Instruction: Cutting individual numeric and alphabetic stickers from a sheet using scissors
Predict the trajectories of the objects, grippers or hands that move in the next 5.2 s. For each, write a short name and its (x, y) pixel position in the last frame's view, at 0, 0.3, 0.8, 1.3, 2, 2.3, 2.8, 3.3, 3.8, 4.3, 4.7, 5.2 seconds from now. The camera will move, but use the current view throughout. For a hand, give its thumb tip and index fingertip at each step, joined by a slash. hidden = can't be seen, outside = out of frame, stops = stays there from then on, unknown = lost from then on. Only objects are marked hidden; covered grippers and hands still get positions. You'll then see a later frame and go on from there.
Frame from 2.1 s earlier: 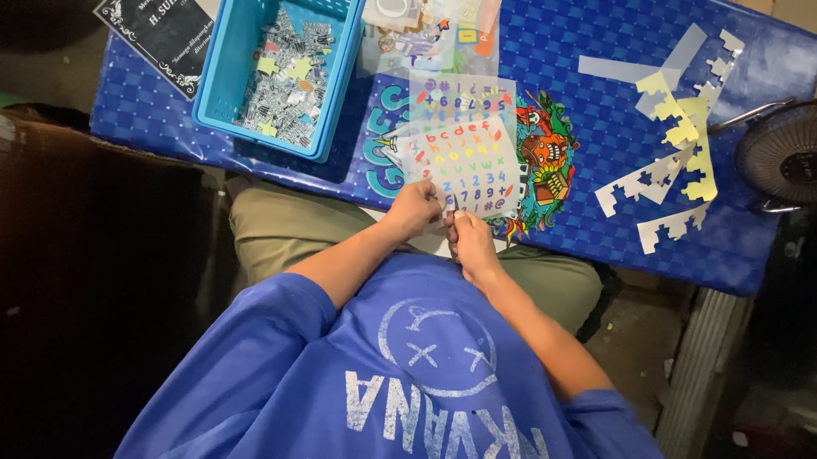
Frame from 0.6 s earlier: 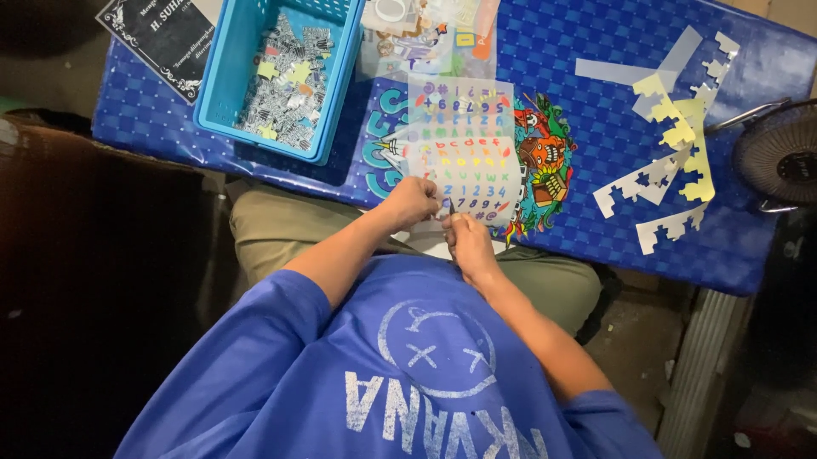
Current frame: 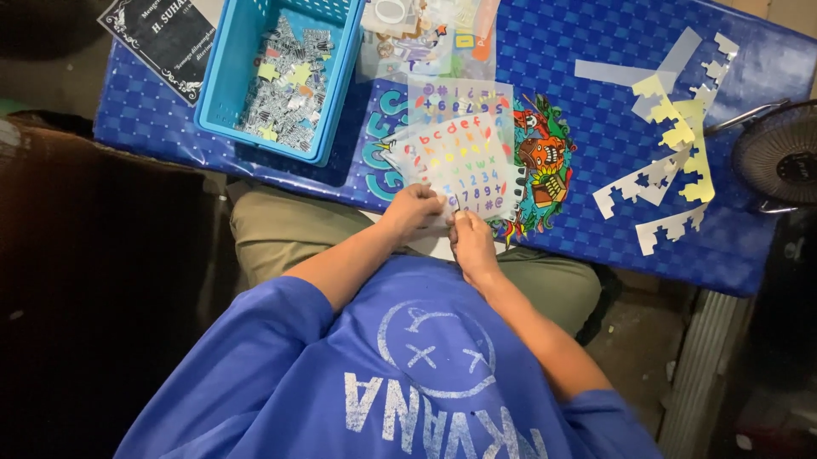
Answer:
red-handled scissors: (460, 217) (457, 216) (455, 219) (448, 226) (439, 222) (436, 222) (436, 222) (437, 222) (436, 221) (440, 221) stops
translucent sheet of colorful letter and number stickers: (460, 167) (460, 167) (462, 167) (461, 173) (460, 180) (459, 187) (461, 186) (461, 187) (464, 188) (464, 185) (463, 179) (462, 176)
left hand: (441, 206)/(436, 198) (439, 202)/(435, 203) (435, 208)/(433, 201) (422, 194)/(424, 195) (424, 201)/(427, 201) (424, 202)/(426, 204) (424, 201)/(425, 202) (425, 201)/(427, 203) stops
right hand: (461, 216)/(447, 227) (458, 216)/(446, 227) (456, 219)/(446, 233) (448, 220)/(438, 237) (444, 221)/(434, 233) (440, 222)/(436, 240) (441, 221)/(435, 237) (439, 224)/(435, 240) (441, 224)/(433, 237) (444, 220)/(434, 233) stops

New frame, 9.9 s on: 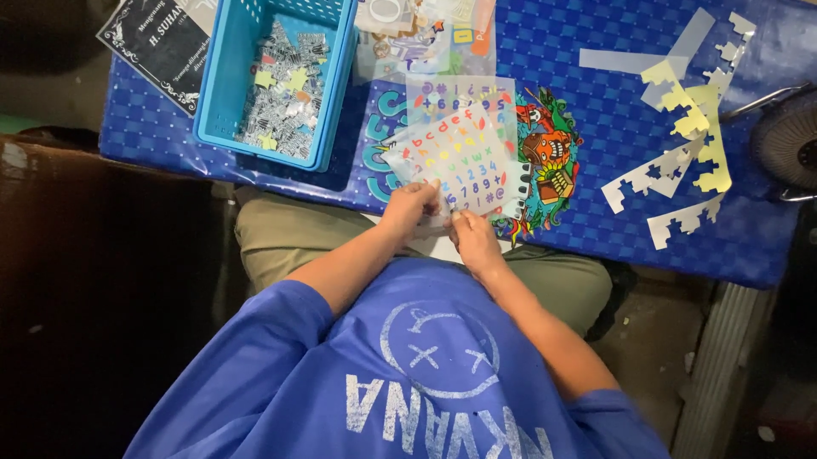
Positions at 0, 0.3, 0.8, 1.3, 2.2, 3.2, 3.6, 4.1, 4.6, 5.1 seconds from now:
red-handled scissors: (454, 218) (451, 218) (454, 218) (456, 218) (456, 220) (456, 219) (481, 213) (457, 221) (465, 220) (474, 215)
translucent sheet of colorful letter and number stickers: (454, 163) (453, 165) (447, 159) (444, 155) (440, 157) (441, 158) (431, 155) (439, 156) (436, 155) (427, 153)
right hand: (458, 215)/(446, 231) (455, 217)/(449, 239) (458, 215)/(446, 225) (459, 215)/(447, 225) (458, 214)/(448, 226) (457, 214)/(446, 226) (486, 210)/(469, 218) (462, 218)/(449, 223) (471, 216)/(456, 221) (461, 221)/(464, 227)

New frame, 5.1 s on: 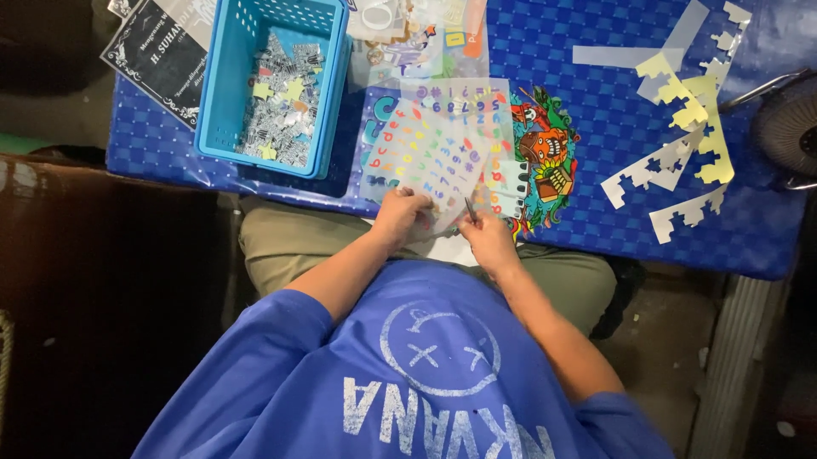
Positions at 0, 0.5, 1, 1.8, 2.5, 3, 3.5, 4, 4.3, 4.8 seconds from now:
red-handled scissors: (474, 217) (507, 215) (517, 193) (506, 219) (500, 230) (501, 222) (492, 225) (504, 224) (489, 213) (460, 226)
translucent sheet of colorful letter and number stickers: (425, 157) (435, 158) (469, 170) (479, 169) (480, 172) (470, 173) (464, 174) (455, 170) (454, 176) (464, 182)
left hand: (429, 203)/(422, 200) (437, 214)/(430, 206) (430, 210)/(431, 201) (421, 177)/(404, 171) (435, 166)/(426, 175) (416, 173)/(413, 170) (407, 161)/(404, 160) (399, 167)/(401, 167) (416, 172)/(417, 178) (427, 183)/(430, 190)
right hand: (461, 223)/(464, 229) (505, 200)/(499, 195) (498, 181)/(495, 178) (495, 199)/(499, 189) (490, 218)/(496, 227) (485, 218)/(487, 215) (472, 218)/(473, 218) (494, 208)/(478, 218) (484, 207)/(475, 207) (461, 210)/(441, 215)

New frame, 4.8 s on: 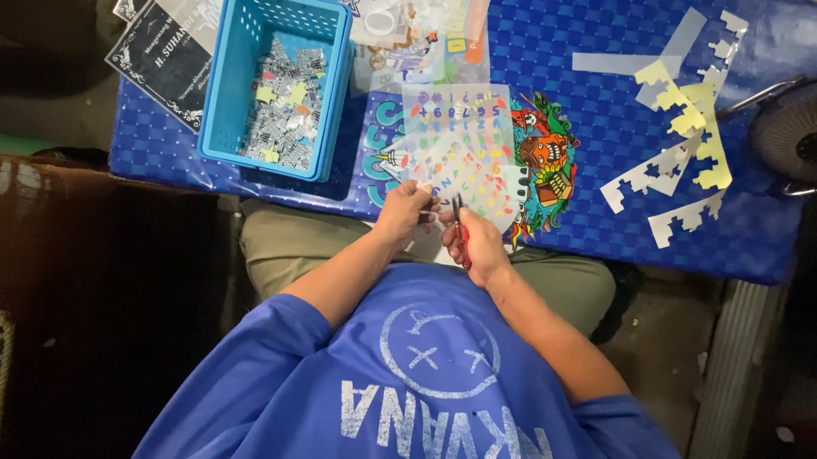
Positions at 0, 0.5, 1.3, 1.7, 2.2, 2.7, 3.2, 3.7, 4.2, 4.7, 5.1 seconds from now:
red-handled scissors: (461, 229) (452, 231) (456, 224) (454, 218) (508, 212) (507, 219) (523, 215) (529, 210) (488, 223) (452, 235) (451, 236)
translucent sheet of colorful letter and number stickers: (466, 186) (468, 189) (475, 184) (473, 181) (470, 186) (467, 177) (491, 179) (478, 187) (468, 182) (473, 183) (466, 183)
left hand: (429, 187)/(432, 194) (432, 191)/(434, 198) (446, 200)/(444, 207) (447, 201)/(445, 209) (438, 197)/(437, 205) (436, 196)/(431, 204) (427, 191)/(427, 182) (428, 190)/(430, 195) (431, 193)/(432, 199) stops
right hand: (462, 214)/(442, 218) (449, 218)/(434, 225) (456, 213)/(442, 217) (455, 216)/(443, 224) (499, 209)/(492, 218) (510, 208)/(496, 207) (536, 200)/(517, 198) (518, 207)/(505, 213) (500, 211)/(480, 226) (448, 220)/(435, 226) (449, 221)/(434, 229)

